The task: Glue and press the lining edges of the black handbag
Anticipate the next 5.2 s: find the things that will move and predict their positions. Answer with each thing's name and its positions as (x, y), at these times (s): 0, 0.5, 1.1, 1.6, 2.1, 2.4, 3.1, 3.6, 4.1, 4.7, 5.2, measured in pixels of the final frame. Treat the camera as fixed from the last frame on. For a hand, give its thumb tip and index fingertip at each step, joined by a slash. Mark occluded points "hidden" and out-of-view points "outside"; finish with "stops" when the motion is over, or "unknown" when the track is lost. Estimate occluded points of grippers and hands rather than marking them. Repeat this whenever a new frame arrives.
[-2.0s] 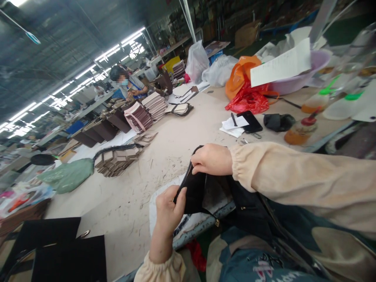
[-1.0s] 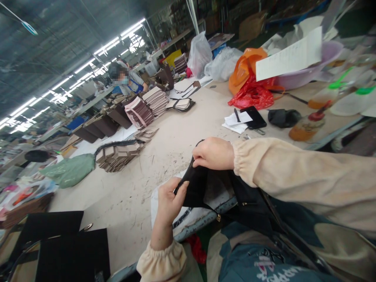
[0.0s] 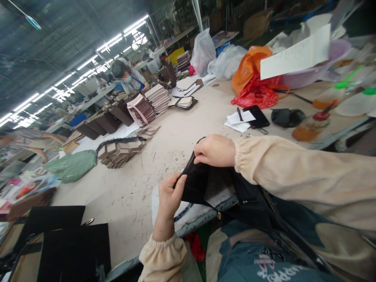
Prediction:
black handbag: (209, 186) (210, 185) (210, 186) (213, 188) (213, 183) (215, 182) (213, 183) (215, 179) (216, 179) (216, 181) (211, 200)
left hand: (185, 177)/(187, 180) (187, 177)/(187, 182) (188, 177)/(187, 182) (190, 168)/(189, 170) (188, 165)/(189, 170) (188, 165)/(189, 171) (186, 165)/(187, 171) (190, 166)/(190, 174) (191, 166)/(191, 174) (189, 167)/(190, 176) (190, 181)/(186, 189)
right hand: (195, 160)/(199, 159) (194, 159)/(198, 157) (193, 159)/(193, 158) (192, 158)/(192, 157) (201, 150)/(205, 150) (199, 148)/(203, 148) (203, 155)/(209, 155) (200, 147)/(204, 148) (199, 147)/(203, 147) (199, 149)/(198, 147) (192, 165)/(193, 163)

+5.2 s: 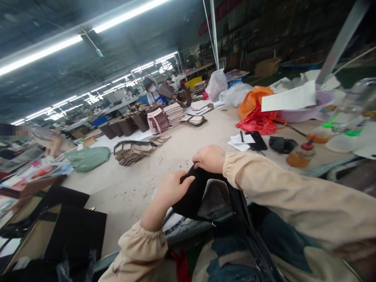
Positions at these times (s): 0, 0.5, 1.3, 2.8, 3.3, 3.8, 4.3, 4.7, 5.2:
black handbag: (206, 197) (207, 194) (205, 190) (211, 189) (216, 192) (215, 191) (207, 192) (208, 190) (206, 185)
left hand: (192, 177)/(187, 185) (195, 167)/(192, 175) (196, 167)/(189, 174) (199, 156)/(196, 162) (192, 152)/(195, 171) (193, 176)/(185, 188) (196, 195)/(194, 218) (203, 168)/(202, 162) (202, 163)/(200, 160)
right hand: (195, 165)/(196, 165) (205, 164)/(205, 159) (202, 155)/(207, 156) (242, 211)/(239, 182) (253, 218)/(247, 187) (251, 210)/(245, 184) (234, 167)/(230, 166) (221, 168)/(218, 152) (215, 162)/(215, 159)

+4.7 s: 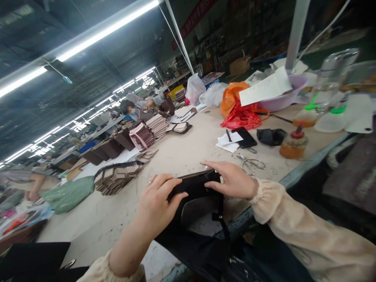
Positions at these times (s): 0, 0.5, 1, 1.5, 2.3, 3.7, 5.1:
black handbag: (194, 219) (192, 211) (190, 211) (191, 213) (192, 210) (190, 213) (187, 212)
left hand: (183, 191)/(181, 183) (185, 182)/(182, 178) (189, 182)/(188, 178) (191, 184)/(190, 180) (192, 183)/(191, 183) (188, 180)/(189, 182) (186, 185)/(187, 189)
right hand: (208, 183)/(201, 163) (200, 177)/(200, 173) (200, 176)/(199, 175) (200, 177)/(199, 176) (204, 176)/(197, 174) (210, 185)/(208, 183) (187, 184)/(197, 189)

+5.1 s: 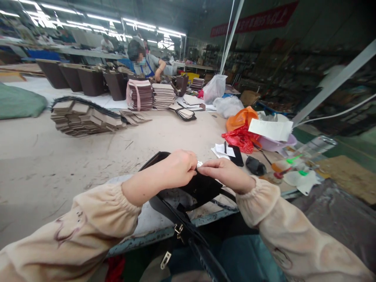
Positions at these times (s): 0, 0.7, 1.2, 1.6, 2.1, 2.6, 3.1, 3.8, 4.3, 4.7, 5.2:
black handbag: (183, 196) (183, 194) (183, 193) (183, 193) (183, 194) (182, 207) (184, 204) (187, 207) (189, 204) (190, 202) (188, 205)
left hand: (192, 171)/(191, 175) (194, 171)/(191, 176) (193, 169)/(191, 176) (193, 170)/(191, 176) (193, 171)/(190, 178) (193, 178)/(189, 184) (193, 177)/(190, 184) (190, 186)/(190, 191) (190, 182)/(191, 186) stops
right hand: (198, 171)/(201, 179) (207, 175)/(203, 176) (203, 172)/(206, 177) (207, 177)/(204, 177) (202, 175)/(205, 180) (212, 187)/(203, 182) (204, 194)/(195, 178) (217, 219)/(210, 200) (204, 202)/(197, 183) (226, 208)/(220, 204) (210, 193)/(207, 193)

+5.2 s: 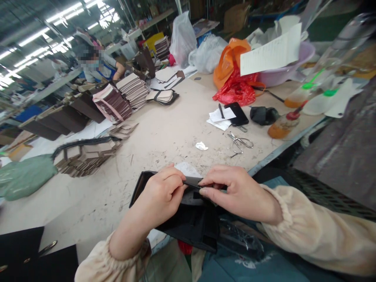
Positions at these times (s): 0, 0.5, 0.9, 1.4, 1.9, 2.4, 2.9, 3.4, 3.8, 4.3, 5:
black handbag: (184, 215) (185, 215) (184, 212) (183, 210) (184, 209) (184, 207) stops
left hand: (183, 186)/(185, 191) (184, 184)/(185, 191) (182, 182)/(183, 188) (183, 181)/(183, 186) (182, 179)/(181, 187) (182, 178)/(181, 184) (182, 178)/(182, 185) (182, 176)/(183, 181) stops
right hand: (204, 191)/(202, 191) (207, 188)/(206, 193) (223, 173)/(230, 187) (203, 184)/(210, 187) (192, 178)/(207, 185) (203, 185)/(214, 188) (193, 182)/(205, 184) (198, 183)/(207, 184) (206, 185)/(199, 176) (196, 175)/(198, 183) (201, 178)/(198, 179)

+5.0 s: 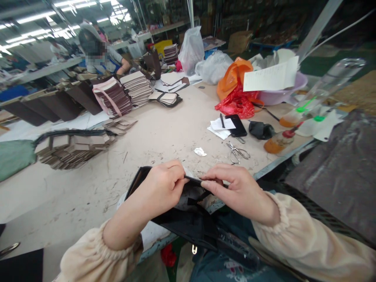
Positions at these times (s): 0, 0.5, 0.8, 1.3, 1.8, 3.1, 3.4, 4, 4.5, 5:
black handbag: (183, 211) (183, 209) (183, 209) (184, 210) (184, 208) (185, 201) (183, 201) (181, 200) stops
metal scissors: (237, 152) (237, 152) (237, 152) (237, 152) (237, 152) (234, 152) (236, 156) (233, 178) (223, 176) (220, 172)
left hand: (185, 178)/(185, 185) (186, 177)/(184, 183) (186, 176)/(185, 182) (186, 176)/(183, 184) (186, 175)/(185, 181) (186, 170)/(183, 177) stops
right hand: (205, 183)/(201, 183) (210, 184)/(204, 188) (221, 186)/(221, 193) (222, 183)/(223, 179) (214, 185)/(212, 185) (231, 156)/(233, 152) (232, 153)/(232, 155) (237, 190)/(228, 168) (227, 185)/(217, 168) (226, 180)/(216, 165)

